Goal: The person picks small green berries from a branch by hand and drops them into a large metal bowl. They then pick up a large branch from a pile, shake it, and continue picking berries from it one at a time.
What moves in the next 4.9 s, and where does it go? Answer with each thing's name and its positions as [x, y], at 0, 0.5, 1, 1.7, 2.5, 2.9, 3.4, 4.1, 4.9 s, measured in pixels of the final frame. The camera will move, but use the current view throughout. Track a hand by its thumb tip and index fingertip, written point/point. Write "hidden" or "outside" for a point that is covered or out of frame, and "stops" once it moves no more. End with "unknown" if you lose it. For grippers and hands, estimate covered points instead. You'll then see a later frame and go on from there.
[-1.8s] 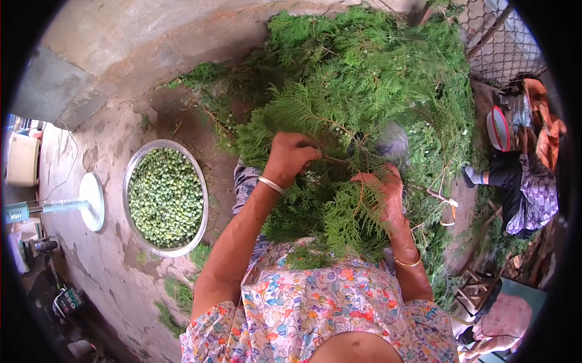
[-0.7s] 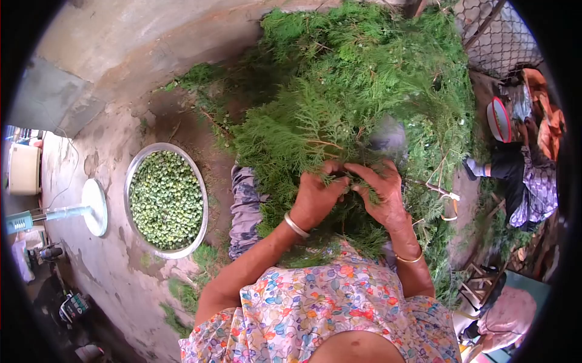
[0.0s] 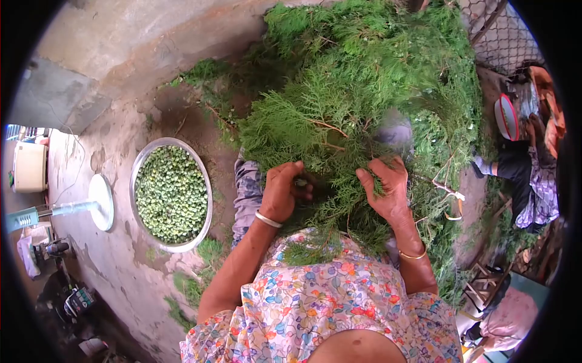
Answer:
large cypress branch: [323, 163] [329, 163] [327, 164] [313, 164] [330, 142] [349, 142] [364, 138] [388, 155] [391, 191]
thin cypress sprig with a few berries: hidden hidden hidden hidden hidden hidden hidden [441, 118] [412, 110]
left hand: [304, 166]/[309, 172] [318, 156]/[315, 155] [305, 152]/[307, 156] [212, 167]/[209, 159] [307, 125]/[298, 96] [360, 141]/[347, 106] [297, 127]/[264, 99] [374, 200]/[383, 175] [355, 143]/[352, 122]
right hand: [361, 170]/[372, 174] [359, 172]/[369, 174] [360, 172]/[370, 173] [371, 166]/[376, 168] [371, 173]/[381, 173] [372, 176]/[372, 166] [365, 179]/[377, 164] [434, 140]/[436, 149] [445, 149]/[440, 166]

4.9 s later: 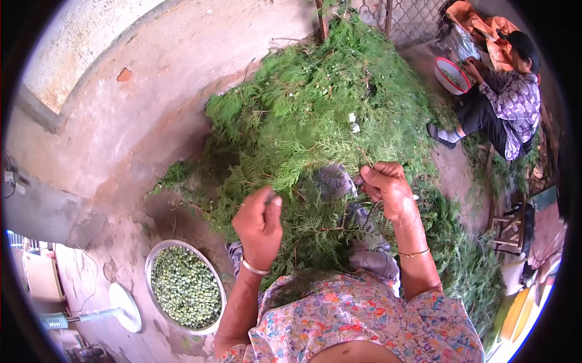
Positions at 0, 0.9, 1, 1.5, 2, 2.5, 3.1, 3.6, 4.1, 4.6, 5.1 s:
thin cypress sprig with a few berries: [318, 154] [317, 164] [315, 166] [314, 162] [313, 166] [308, 170] [314, 173] [317, 175] [318, 177] [316, 183] [321, 170]
handful of small green berries: hidden hidden hidden hidden hidden hidden [219, 200] [298, 169] [289, 174] [288, 197] [195, 191]
left hand: [283, 203]/[274, 190] [256, 181]/[255, 175] [252, 187]/[251, 181] [294, 177]/[280, 165] [294, 182]/[280, 174] [289, 182]/[276, 181] [206, 190]/[221, 187] [290, 160]/[293, 160] [301, 171]/[292, 165] [290, 181]/[288, 179] [189, 191]/[192, 187]
right hand: [362, 167]/[364, 183] [359, 174]/[360, 190] [358, 176]/[359, 192] [349, 183]/[350, 197] [346, 190]/[360, 204] [344, 193]/[350, 203] [349, 189]/[352, 199] [341, 200]/[356, 210] [338, 205]/[351, 212] [339, 208]/[354, 213] [359, 195]/[361, 201]

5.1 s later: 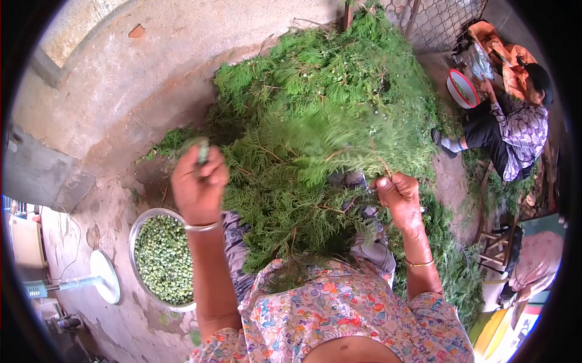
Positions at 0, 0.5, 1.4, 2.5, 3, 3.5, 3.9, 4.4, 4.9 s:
large cypress branch: [293, 207] [293, 207] [301, 138] [422, 81] [374, 97] [352, 146] [362, 151] [356, 157] [348, 155]
left hand: [196, 151]/[201, 147] [155, 255]/[154, 252] [206, 245]/[208, 242] [286, 195]/[283, 181] [277, 177]/[273, 168] [291, 129]/[290, 120] [306, 152]/[304, 143] [306, 157]/[303, 149] [282, 141]/[280, 141]
right hand: [373, 182]/[373, 187] [378, 208]/[396, 159] [389, 195]/[392, 195] [464, 207]/[440, 190] [445, 224]/[433, 210] [426, 237]/[414, 229] [425, 235]/[422, 224] [424, 240]/[419, 227] [427, 233]/[424, 221]

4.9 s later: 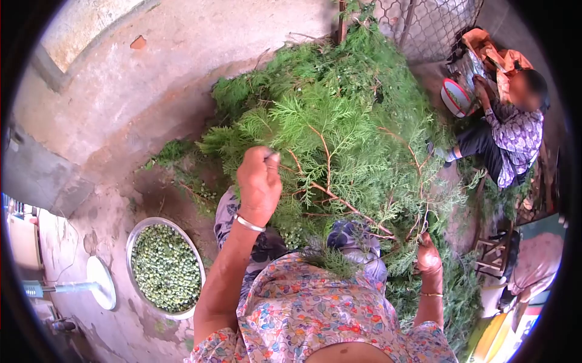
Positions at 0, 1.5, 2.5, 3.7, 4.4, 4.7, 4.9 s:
large cypress branch: [338, 168] [403, 154] [380, 61] [437, 180] hidden hidden hidden
left hand: [273, 155]/[272, 155] [289, 231]/[290, 232] [314, 183]/[323, 179] [296, 204]/[302, 194] [307, 220]/[314, 209] [300, 225]/[307, 214] [309, 231]/[311, 215]
right hand: [420, 242]/[416, 231] [454, 189]/[450, 201] [522, 115]/[508, 102] [462, 245]/[458, 250] [392, 235]/[396, 221] [317, 240]/[318, 222] [324, 222]/[326, 217]

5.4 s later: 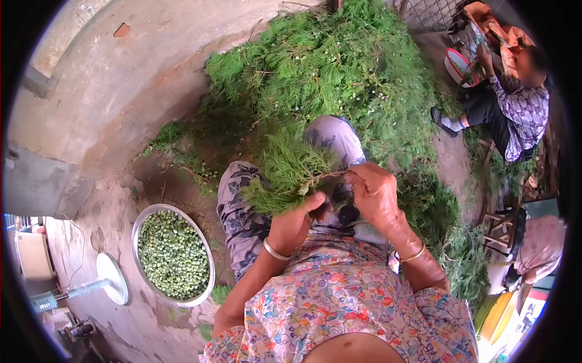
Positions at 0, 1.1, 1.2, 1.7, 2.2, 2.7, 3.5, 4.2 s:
small bushy cypress sprig: [291, 174] [325, 176] [342, 132] [420, 147] [397, 152] [412, 216] [436, 216] [470, 224]
left hand: [317, 190]/[322, 187] [298, 208]/[291, 207] [249, 206]/[252, 205] [170, 246]/[169, 246] [207, 208]/[202, 202] [231, 204]/[227, 202] [228, 202]/[222, 200] [264, 169]/[261, 165]
right hand: [349, 176]/[351, 173] [372, 168]/[371, 173] [399, 155]/[393, 166] [413, 169]/[405, 174] [414, 185]/[398, 176] [423, 235]/[424, 239] [431, 244]/[431, 248] [489, 254]/[485, 259]

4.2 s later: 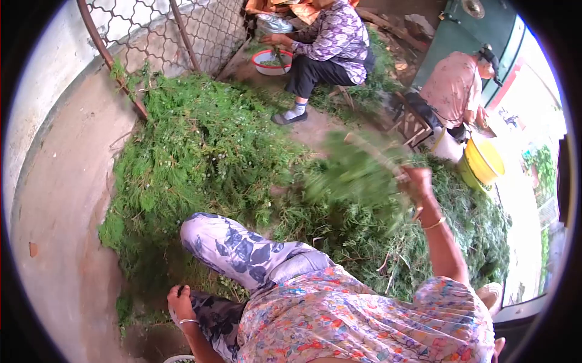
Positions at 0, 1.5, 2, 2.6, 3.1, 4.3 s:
twig with dense berry cluster: [239, 285] [239, 285] [239, 285] [188, 267] [106, 251] [106, 251]
left hand: [186, 288]/[183, 287] [175, 283]/[175, 282] [239, 298]/[233, 297] [190, 276]/[190, 278] [111, 268]/[112, 272] [107, 260]/[110, 267]
right hand: [401, 167]/[401, 174] [269, 191]/[268, 190] [132, 218]/[132, 214] [133, 227]/[136, 227] [117, 239]/[116, 238] [121, 235]/[117, 230]

